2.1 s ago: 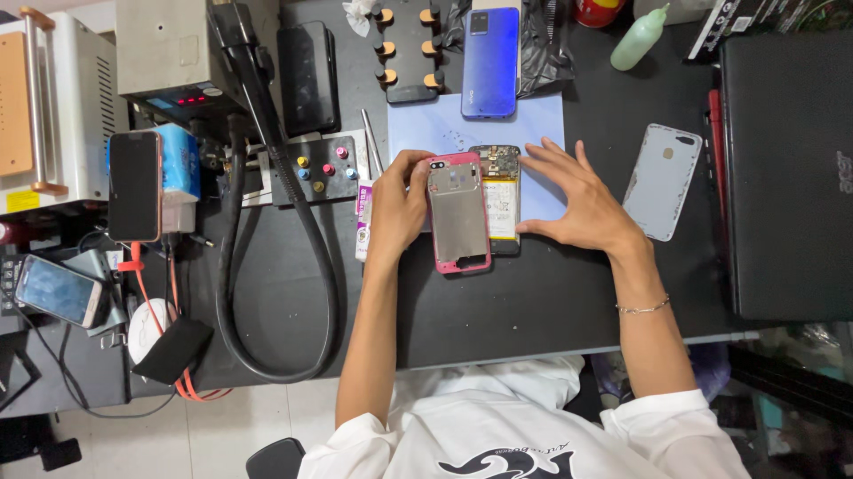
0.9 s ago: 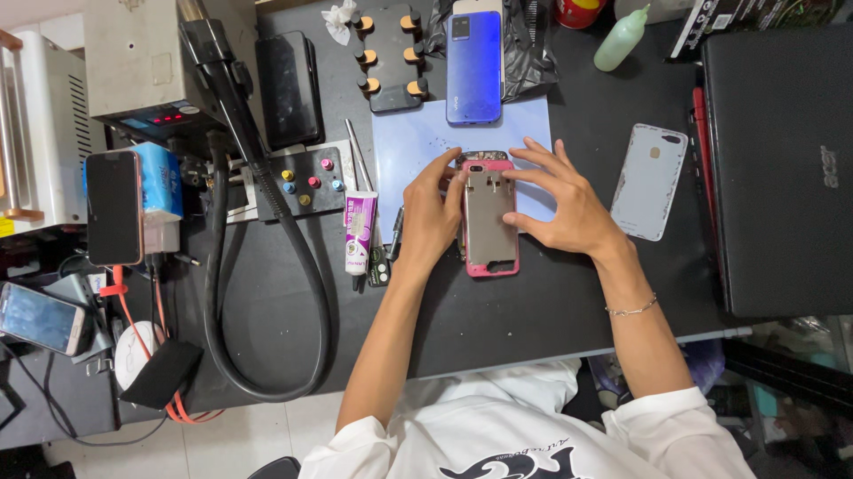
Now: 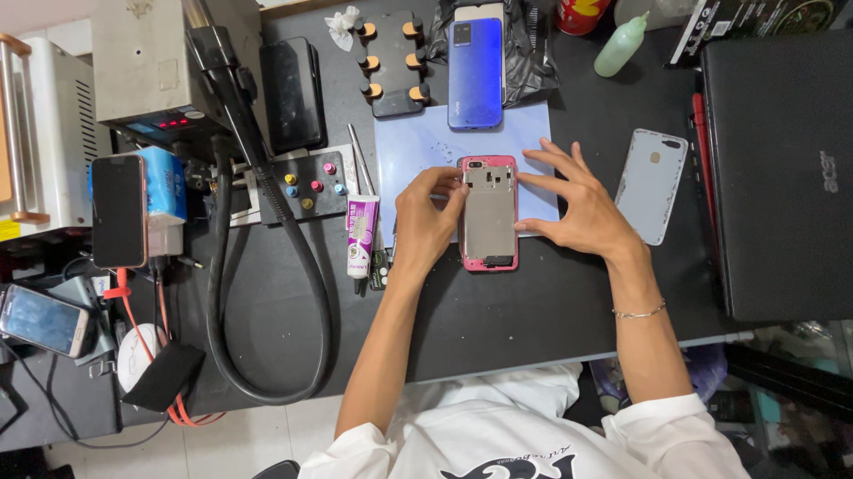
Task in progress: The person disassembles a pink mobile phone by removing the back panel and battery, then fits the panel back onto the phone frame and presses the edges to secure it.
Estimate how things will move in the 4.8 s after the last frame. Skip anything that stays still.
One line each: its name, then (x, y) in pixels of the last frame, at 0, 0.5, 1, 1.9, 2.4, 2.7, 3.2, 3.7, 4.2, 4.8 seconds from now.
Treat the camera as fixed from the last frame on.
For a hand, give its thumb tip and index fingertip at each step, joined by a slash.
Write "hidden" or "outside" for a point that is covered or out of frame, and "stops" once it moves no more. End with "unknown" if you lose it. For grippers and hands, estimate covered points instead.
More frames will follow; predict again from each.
pink phone back frame with metal plate: (489, 213) (486, 211) (486, 210) (486, 210) (487, 213) (497, 215) (501, 228) (493, 244) stops
left hand: (463, 187)/(459, 171) (460, 185)/(457, 173) (463, 186)/(459, 174) (463, 189)/(448, 170) (468, 185)/(462, 174) (475, 191)/(473, 178) (481, 195)/(480, 193) (469, 183)/(472, 198) stops
right hand: (517, 233)/(516, 180) (511, 224)/(510, 177) (509, 211)/(514, 186) (511, 209)/(516, 187) (514, 207)/(519, 190) (536, 172)/(529, 167) (538, 178)/(525, 181) (524, 192)/(512, 195) stops

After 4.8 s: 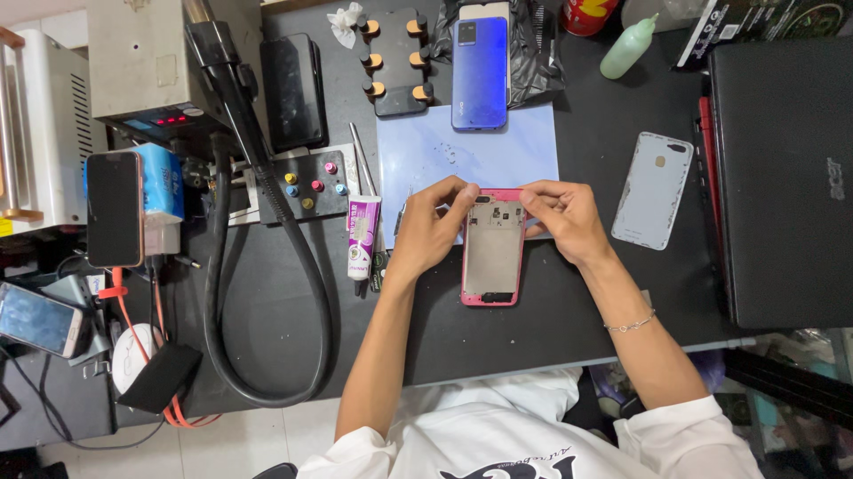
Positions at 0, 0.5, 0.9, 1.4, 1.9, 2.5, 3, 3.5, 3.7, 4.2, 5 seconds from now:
pink phone back frame with metal plate: (493, 246) (494, 246) (497, 233) (515, 232) (537, 224) (535, 245) (542, 245) (516, 213) (518, 205) stops
black phone body with screen and battery: hidden hidden hidden hidden hidden hidden (539, 250) (515, 220) (517, 213) stops
left hand: (475, 186)/(475, 203) (471, 184)/(473, 203) (464, 181)/(468, 198) (452, 176)/(453, 185) (461, 188)/(459, 183) (485, 216)/(494, 191) (488, 214)/(492, 207) (455, 192)/(458, 186) (459, 189)/(459, 183) (467, 194)/(469, 179) (484, 206)/(481, 185)
right hand: (524, 194)/(514, 194) (526, 192)/(511, 195) (517, 201)/(505, 206) (534, 191)/(523, 205) (550, 179)/(534, 193) (524, 200)/(509, 217) (508, 217)/(490, 238) (587, 217)/(538, 169) (525, 238)/(531, 186) (531, 209)/(532, 195) (534, 212)/(535, 198)

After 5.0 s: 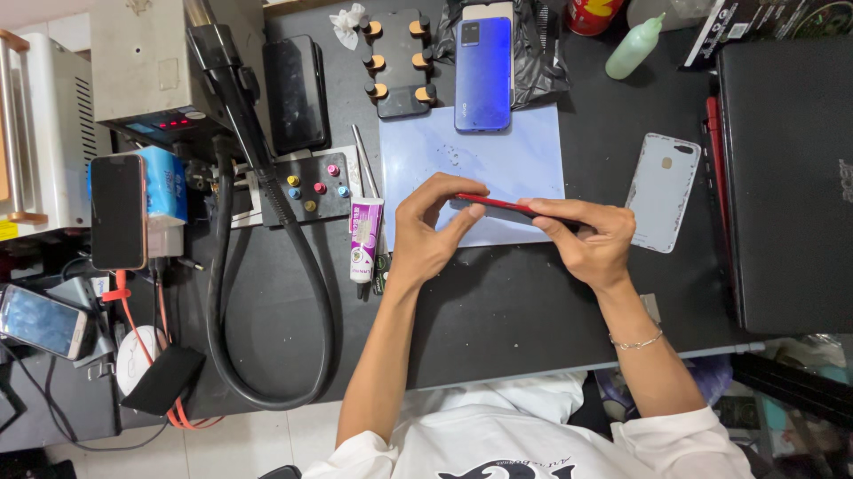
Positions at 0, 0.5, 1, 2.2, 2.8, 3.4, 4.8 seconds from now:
pink phone back frame with metal plate: (522, 208) (528, 201) (521, 197) (496, 209) (513, 203) (503, 196) (502, 201)
black phone body with screen and battery: (521, 214) (526, 210) (521, 204) (498, 215) (515, 204) (504, 199) (504, 202)
left hand: (484, 210)/(481, 189) (399, 175)/(410, 208) (477, 200)/(470, 186) (469, 198)/(461, 180) (440, 183)/(428, 210) (488, 199)/(476, 198) (467, 193)/(463, 192)
right hand: (535, 216)/(536, 202) (553, 208)/(554, 194) (564, 203)/(564, 190) (515, 221)/(516, 202) (526, 204)/(522, 179) (517, 204)/(514, 180) (517, 205)/(518, 184)

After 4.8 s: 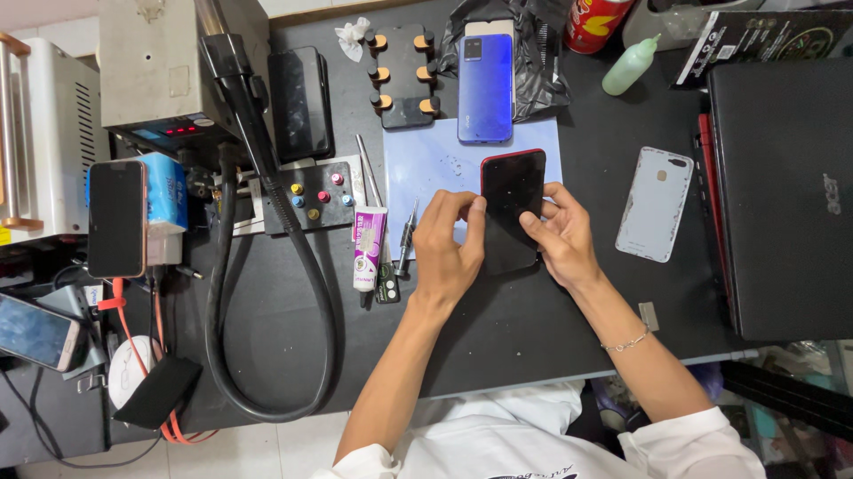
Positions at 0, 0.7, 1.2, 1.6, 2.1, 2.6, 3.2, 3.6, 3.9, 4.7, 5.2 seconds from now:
pink phone back frame with metal plate: (512, 210) (527, 208) (527, 202) (530, 202) (520, 213) (528, 219) (535, 216) (534, 218) (532, 220) (538, 214) (539, 212)
black phone body with screen and battery: (513, 212) (529, 208) (529, 204) (531, 205) (522, 220) (528, 226) (535, 225) (533, 227) (532, 228) (536, 222) (539, 220)
left hand: (479, 201)/(475, 201) (455, 197)/(443, 189) (501, 216)/(491, 205) (506, 215)/(497, 203) (500, 220)/(500, 206) (513, 228)/(512, 212) (502, 231)/(497, 209) (500, 226)/(500, 216) (497, 224)/(498, 216) (447, 203)/(445, 207) (495, 225)/(490, 202)
right hand: (525, 215)/(525, 194) (541, 208)/(535, 183) (542, 205)/(539, 174) (535, 212)/(536, 173) (554, 219)/(566, 181) (545, 223)/(547, 209) (556, 219)/(562, 209) (553, 223)/(560, 213) (553, 225)/(559, 212) (566, 217)/(571, 206) (567, 216)/(573, 205)

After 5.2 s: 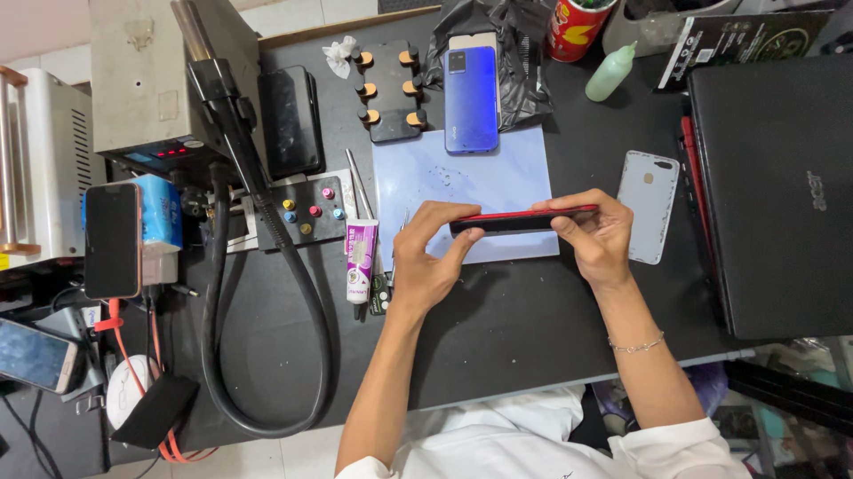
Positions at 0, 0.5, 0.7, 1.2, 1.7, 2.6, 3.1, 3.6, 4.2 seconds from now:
pink phone back frame with metal plate: (522, 216) (520, 219) (520, 217) (530, 211) (529, 210) (511, 238) (505, 233) (499, 236) (508, 236)
black phone body with screen and battery: (522, 224) (520, 227) (520, 224) (528, 219) (528, 219) (509, 243) (503, 237) (500, 242) (509, 244)
left hand: (480, 230)/(473, 208) (474, 228)/(469, 218) (475, 225)/(470, 215) (397, 197)/(415, 221) (469, 219)/(463, 202) (472, 226)/(473, 207) (427, 207)/(430, 222) (479, 231)/(473, 218) (492, 237)/(488, 225)
right hand: (551, 218)/(557, 207) (547, 223)/(552, 213) (547, 220)/(552, 210) (561, 215)/(567, 202) (563, 212)/(567, 199) (513, 247)/(509, 223) (527, 233)/(528, 216) (523, 240)/(527, 224) (518, 248)/(525, 206)

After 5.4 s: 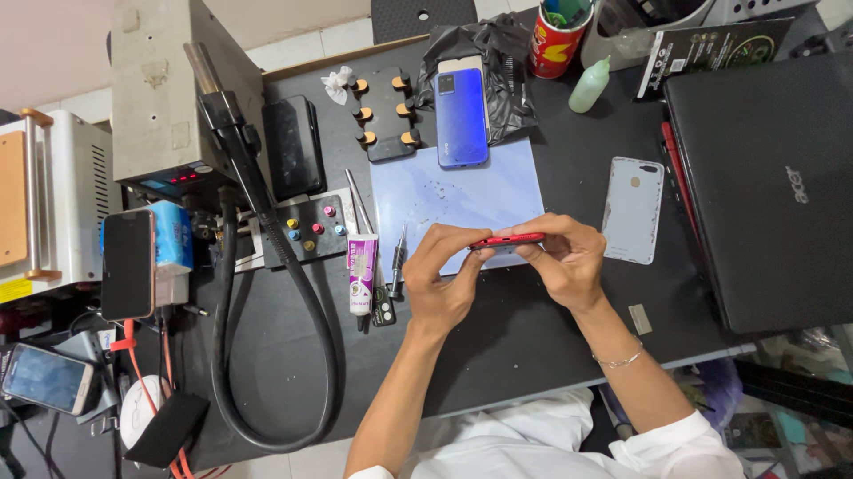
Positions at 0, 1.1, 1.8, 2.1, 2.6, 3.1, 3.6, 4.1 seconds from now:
pink phone back frame with metal plate: (508, 243) (546, 210) (520, 219) stops
black phone body with screen and battery: (508, 250) (543, 218) (522, 223) stops
left hand: (489, 247)/(483, 232) (523, 230)/(512, 188) (501, 220)/(497, 207) (507, 225)/(505, 215) (515, 232)/(509, 217) stops
right hand: (517, 245)/(523, 232) (561, 210)/(569, 200) (564, 203)/(567, 188) (540, 217)/(542, 197) (537, 217)/(541, 205) (534, 218)/(539, 208) (529, 220)/(533, 208) (526, 223)/(533, 210)

